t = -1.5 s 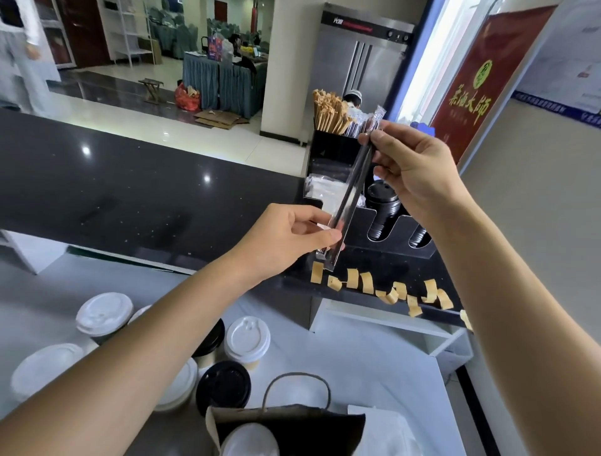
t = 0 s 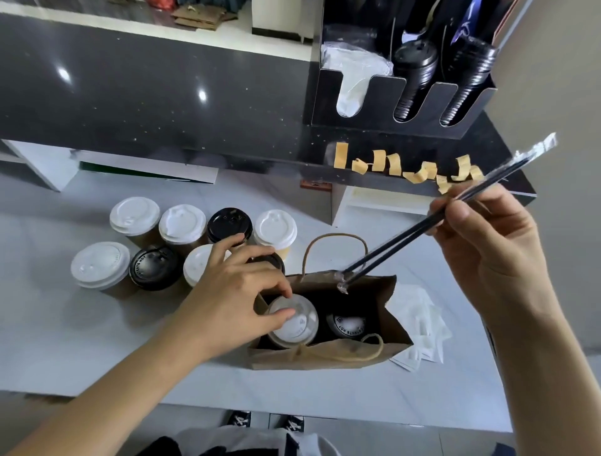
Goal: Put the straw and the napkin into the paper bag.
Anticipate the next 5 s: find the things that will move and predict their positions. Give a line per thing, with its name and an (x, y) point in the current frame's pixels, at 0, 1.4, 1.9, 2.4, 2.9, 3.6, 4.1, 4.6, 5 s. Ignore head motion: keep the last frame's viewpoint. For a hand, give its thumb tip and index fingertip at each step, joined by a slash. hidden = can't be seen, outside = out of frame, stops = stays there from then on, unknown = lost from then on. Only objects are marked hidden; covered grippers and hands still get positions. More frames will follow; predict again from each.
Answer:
brown paper bag with handles: (329, 324) (320, 316) (329, 321) stops
left hand: (295, 314)/(287, 301) (295, 352)/(299, 240) (297, 340)/(308, 256) (292, 354)/(305, 260) (291, 357)/(303, 262) (289, 353)/(302, 263) (291, 356)/(303, 264) (288, 353)/(303, 267) (291, 357)/(302, 271)
right hand: (453, 219)/(449, 201) (322, 285)/(299, 272) (362, 280)/(353, 276) (427, 303)/(423, 297) (394, 349)/(400, 326) (407, 337)/(403, 338) (436, 314)/(430, 313) (451, 302)/(452, 297) (404, 332)/(405, 327)

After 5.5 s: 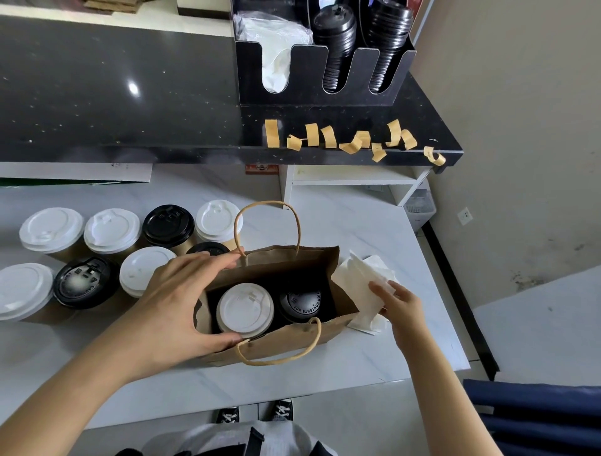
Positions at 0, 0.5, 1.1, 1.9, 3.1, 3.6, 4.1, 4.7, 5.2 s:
white paper napkin: (362, 287) (404, 250) (288, 232) (256, 283) (265, 298) (265, 298) (265, 298) hidden hidden
brown paper bag with handles: (276, 306) (275, 305) (267, 302) (266, 303) (276, 313) stops
left hand: (240, 345)/(244, 259) (238, 347)/(242, 255) (239, 350)/(233, 238) (241, 349)/(231, 238) (221, 374)/(198, 312) (221, 343)/(213, 317) (216, 328)/(213, 278) (222, 305)/(230, 288) (212, 303)/(224, 286)
right hand: (371, 287)/(372, 294) (422, 246)/(418, 255) (309, 260)/(299, 253) (249, 319)/(250, 303) (359, 276)/(338, 292) (322, 324)/(324, 293) (328, 305)/(330, 256) (329, 290)/(332, 277) (326, 288)/(322, 278)

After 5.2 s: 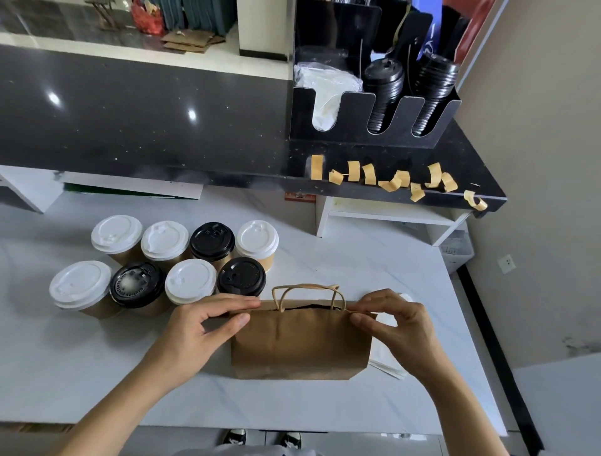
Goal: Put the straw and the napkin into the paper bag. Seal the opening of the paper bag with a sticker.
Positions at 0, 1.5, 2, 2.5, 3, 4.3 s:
tan sticker: (316, 167) (316, 167) (288, 173) (235, 197) (224, 307) (251, 311)
left hand: (246, 320)/(258, 305) (246, 319)/(257, 305) (244, 319)/(255, 304) (245, 319)/(248, 296) (237, 329)/(239, 318) (244, 326)/(248, 302)
right hand: (354, 320)/(352, 310) (324, 155)/(322, 159) (299, 164)/(298, 166) (260, 207)/(259, 208) (229, 329)/(222, 329) (258, 335)/(254, 334)

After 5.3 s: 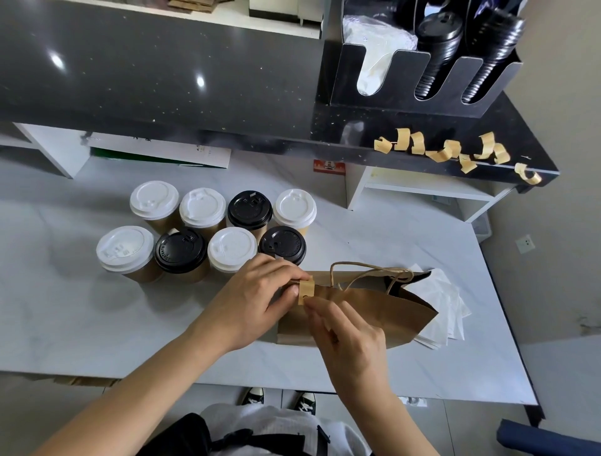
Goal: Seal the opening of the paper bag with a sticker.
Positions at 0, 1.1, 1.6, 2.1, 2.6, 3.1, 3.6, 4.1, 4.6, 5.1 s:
brown paper bag with handles: (362, 307) (347, 312) (354, 314) (360, 313) (363, 319) (366, 318) (373, 316) (369, 317) stops
tan sticker: (306, 291) hidden hidden hidden hidden hidden hidden (298, 277) stops
tan sticker: (382, 146) (382, 146) (382, 146) (382, 146) (382, 146) (382, 146) (382, 146) (382, 140) (401, 105) (405, 192)
left hand: (296, 284)/(306, 276) (312, 288)/(313, 275) (314, 288)/(317, 279) (336, 293)/(338, 276) (391, 291)/(394, 268) (394, 288)/(395, 279) (393, 289)/(401, 279) (394, 289)/(396, 280) stops
right hand: (315, 306)/(310, 301) (380, 309)/(377, 305) (418, 301)/(426, 263) (415, 298)/(422, 289) (414, 298)/(421, 294) (415, 300)/(422, 295) (407, 170)/(402, 172) (386, 137)/(388, 140) (402, 110)/(404, 113) (407, 198)/(408, 205)

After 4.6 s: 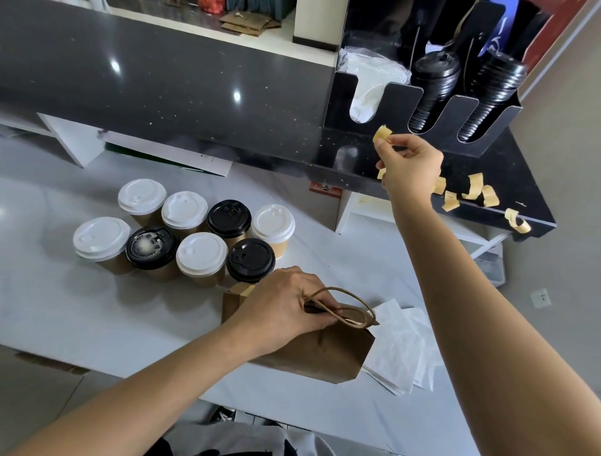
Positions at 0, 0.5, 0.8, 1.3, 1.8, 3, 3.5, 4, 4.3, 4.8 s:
brown paper bag with handles: (308, 342) (306, 343) (305, 347) (302, 346) (300, 347) (301, 347) (301, 347) (302, 347) (301, 347) (297, 338)
tan sticker: (242, 289) (241, 290) (239, 291) hidden hidden hidden hidden hidden hidden (247, 301)
tan sticker: (382, 134) (370, 222) (373, 284) (358, 305) (355, 323) (355, 333) (354, 331) (353, 335) (353, 335) (355, 325)
left hand: (337, 319)/(342, 309) (338, 319)/(343, 312) (336, 317)/(342, 309) (336, 316)/(340, 308) (337, 316)/(342, 308) (339, 319)/(345, 310) (339, 319)/(343, 311) (339, 319)/(343, 311) (338, 319)/(342, 311) (272, 321)/(281, 286)
right hand: (381, 139)/(383, 142) (369, 227)/(370, 235) (371, 290)/(373, 300) (360, 314)/(364, 321) (357, 337)/(357, 328) (355, 331)/(353, 317) (349, 339)/(354, 319) (353, 327)/(357, 323) (351, 330)/(357, 319) (351, 334)/(356, 318)

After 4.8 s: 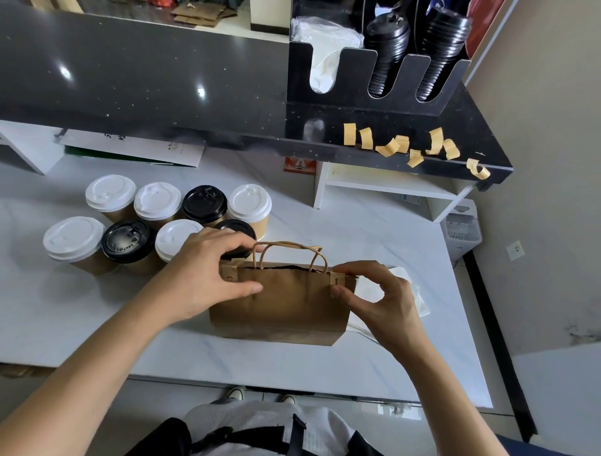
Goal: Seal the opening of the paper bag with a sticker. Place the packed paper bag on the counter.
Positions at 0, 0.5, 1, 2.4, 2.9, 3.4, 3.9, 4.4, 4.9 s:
brown paper bag with handles: (284, 301) (282, 302) (282, 302) (218, 246) outside outside outside outside outside
tan sticker: (230, 273) (229, 275) (231, 277) (133, 186) outside outside hidden hidden hidden
tan sticker: (337, 280) (337, 280) (339, 287) (264, 164) (1, 189) outside outside outside outside
left hand: (258, 288)/(262, 254) (240, 289)/(243, 264) (238, 317)/(223, 257) (177, 319)/(118, 243) outside outside unknown
right hand: (335, 291)/(338, 275) (334, 291)/(338, 275) (327, 322)/(350, 272) (276, 264)/(293, 213) (70, 305)/(85, 232) outside outside outside outside

